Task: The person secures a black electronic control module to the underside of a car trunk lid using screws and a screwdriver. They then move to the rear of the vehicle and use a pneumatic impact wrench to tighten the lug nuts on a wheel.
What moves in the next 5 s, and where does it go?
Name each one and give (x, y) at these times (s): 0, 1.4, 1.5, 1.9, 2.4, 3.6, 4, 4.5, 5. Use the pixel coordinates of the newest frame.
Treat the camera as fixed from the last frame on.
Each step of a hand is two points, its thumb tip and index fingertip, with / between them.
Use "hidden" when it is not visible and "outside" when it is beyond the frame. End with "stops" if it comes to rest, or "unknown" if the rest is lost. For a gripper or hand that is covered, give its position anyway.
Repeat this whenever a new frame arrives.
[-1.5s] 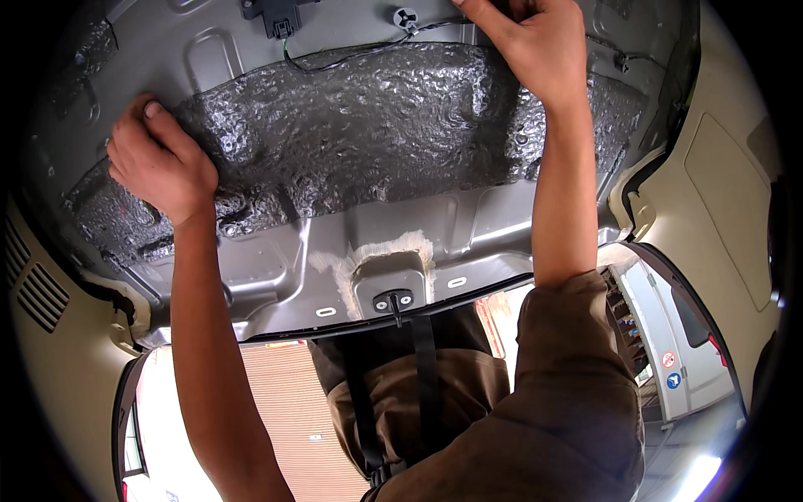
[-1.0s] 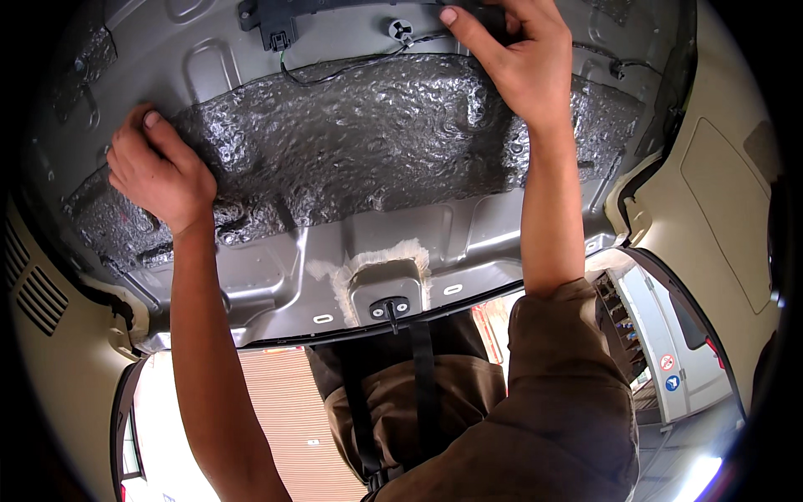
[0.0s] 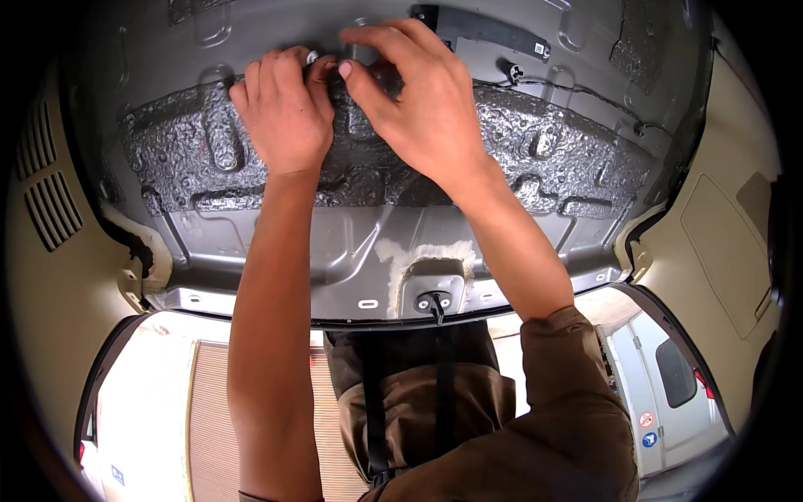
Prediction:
short silver bolt: (340, 64) (427, 18) (425, 20) stops
left hand: (322, 59)/(305, 53) (356, 52)/(314, 52) (354, 53)/(312, 53) (350, 54)/(313, 54) (343, 55)/(311, 55) (343, 54)/(313, 58) (343, 56)/(313, 58) stops
right hand: (350, 68)/(354, 47) (438, 27)/(443, 13) (434, 27)/(438, 11) (430, 22)/(436, 6) (432, 23)/(436, 8) (433, 19)/(442, 8) (419, 38)/(438, 7) (450, 51)/(438, 5) (449, 44)/outside

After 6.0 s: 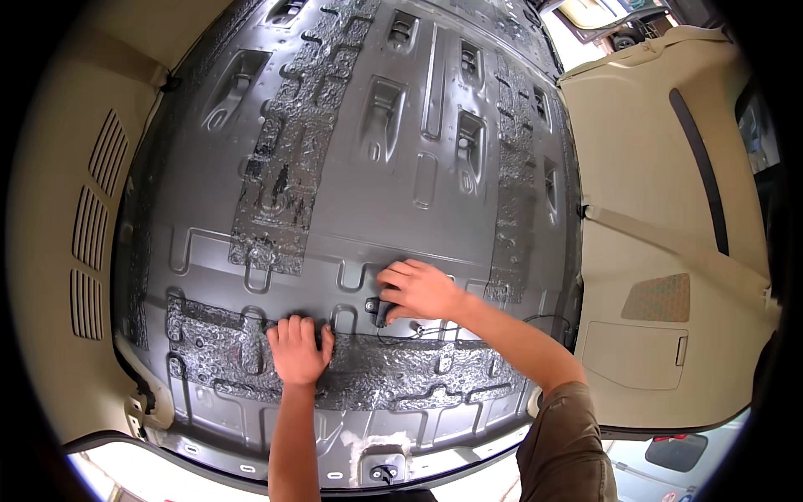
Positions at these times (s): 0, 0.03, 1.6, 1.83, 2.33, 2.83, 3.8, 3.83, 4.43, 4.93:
long silver bolt: hidden hidden hidden hidden hidden hidden hidden hidden (664, 173) (629, 108)
silver hex-head bolt: hidden hidden hidden hidden outside hidden hidden hidden (658, 166) (629, 100)
left hand: (324, 328)/(311, 324) (323, 327)/(310, 323) (307, 312)/(297, 308) (218, 303)/(220, 292) outside/(492, 499) (594, 444)/(591, 438) (665, 280)/(662, 277) (666, 272)/(662, 270) (660, 163)/(656, 165) (623, 102)/(619, 102)
right hand: (394, 320)/(378, 301) (394, 317)/(380, 297) (351, 382)/(352, 359) outside outside (598, 452)/(602, 446) (670, 283)/(669, 279) (670, 275)/(670, 272) (666, 171)/(662, 172) (630, 107)/(628, 108)

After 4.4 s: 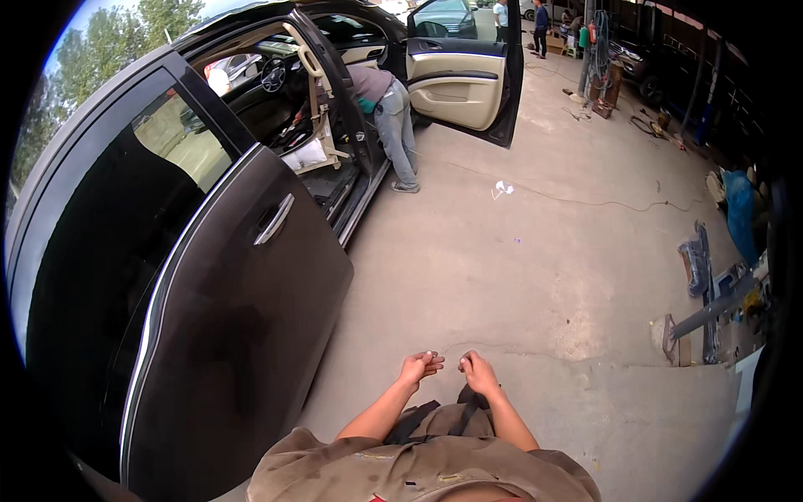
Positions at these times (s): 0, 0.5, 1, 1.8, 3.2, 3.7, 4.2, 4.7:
long silver bolt: (462, 365) (436, 249) (383, 185) (331, 188) (326, 195) (323, 193) (325, 187) (328, 196)
silver hex-head bolt: (433, 355) (379, 252) (350, 191) (308, 211) stops
left hand: (432, 349)/(439, 351) (375, 260)/(380, 261) (343, 191)/(348, 189) (310, 206)/(307, 209) (309, 208)/(306, 210) (305, 208)/(304, 213) (312, 207)/(307, 206) (313, 208)/(309, 205)
right hand: (462, 360)/(464, 362) (432, 249)/(433, 251) (381, 184)/(381, 187) (331, 187)/(331, 187) (326, 194)/(325, 194) (323, 192)/(323, 192) (325, 188)/(324, 188) (330, 197)/(324, 201)

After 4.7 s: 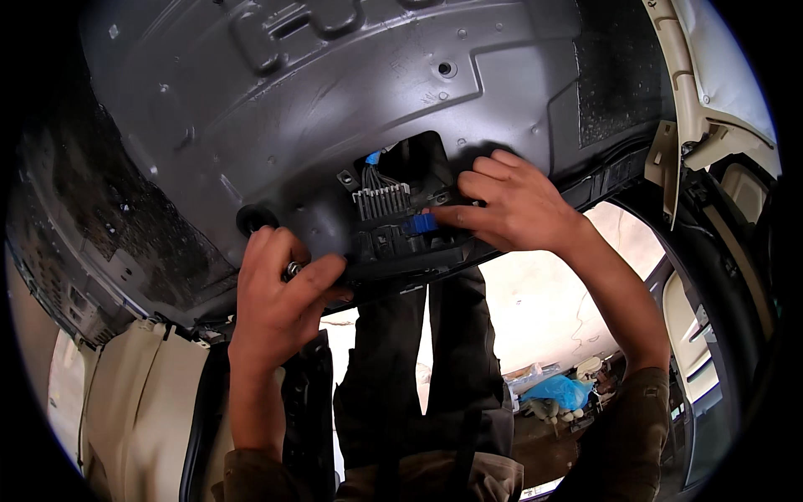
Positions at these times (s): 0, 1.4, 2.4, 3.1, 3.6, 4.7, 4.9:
black plastic cover plate: (399, 257) (400, 243) (401, 203) (402, 203) (406, 203) (396, 201) (379, 198)
long silver bolt: (477, 203) hidden hidden hidden hidden hidden (414, 108)
silver hex-head bolt: (292, 269) (280, 254) hidden hidden hidden hidden hidden
left hand: (342, 291)/(336, 266) (320, 275)/(326, 237) (319, 231)/(331, 183) (335, 177)/(290, 164) (365, 216)/(325, 192) (374, 222)/(350, 195) (372, 220)/(346, 208)
right hand: (471, 223)/(434, 214) (469, 195)/(436, 199) (473, 197)/(468, 161) (459, 195)/(476, 161) (462, 183)/(475, 156) (434, 142)/(424, 111) (377, 153)/(369, 129)

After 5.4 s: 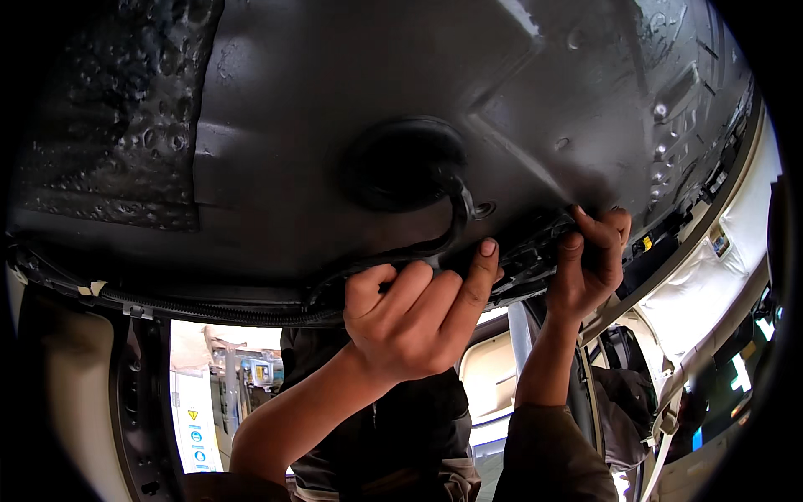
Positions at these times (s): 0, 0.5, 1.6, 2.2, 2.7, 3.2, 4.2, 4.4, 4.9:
black plastic cover plate: (533, 255) (527, 246) (512, 245) (515, 260) (525, 257) (529, 250) (533, 248) (537, 246) (533, 240)
left hand: (480, 271)/(478, 246) (466, 257)/(468, 258) (475, 247)/(489, 233) (489, 243)/(502, 228) (490, 228)/(505, 223) (486, 229)/(502, 218) (488, 228)/(502, 213) (490, 226)/(503, 212) (483, 223)/(497, 210)
right hand: (550, 228)/(570, 210) (587, 238)/(614, 203) (519, 277)/(534, 283) (518, 278)/(540, 278) (509, 260)/(537, 262) (523, 259)/(528, 269) (518, 262)/(528, 273) (524, 236)/(526, 254) (514, 236)/(519, 252)

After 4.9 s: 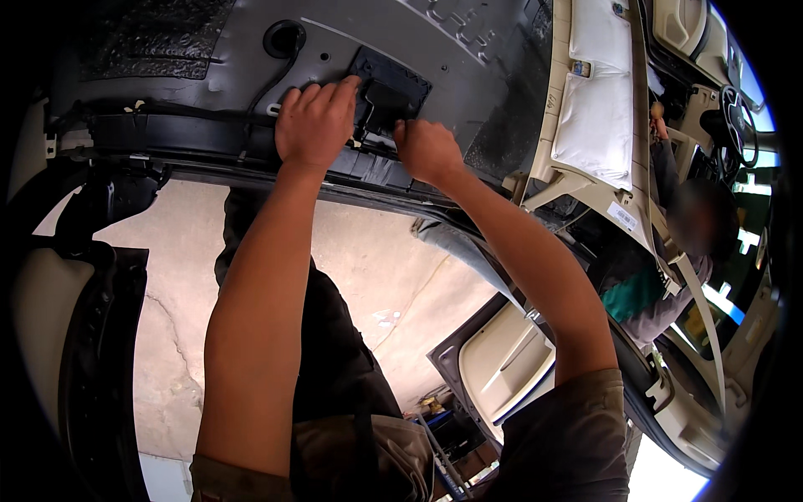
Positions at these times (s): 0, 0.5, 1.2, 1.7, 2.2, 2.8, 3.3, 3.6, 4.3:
right hand: (398, 127)/(411, 142) (404, 134)/(417, 130) (411, 137)/(414, 132) (395, 130)/(411, 141) (400, 130)/(402, 148) (391, 137)/(401, 141) (410, 137)/(415, 135) (399, 128)/(406, 148) (403, 121)/(409, 138)

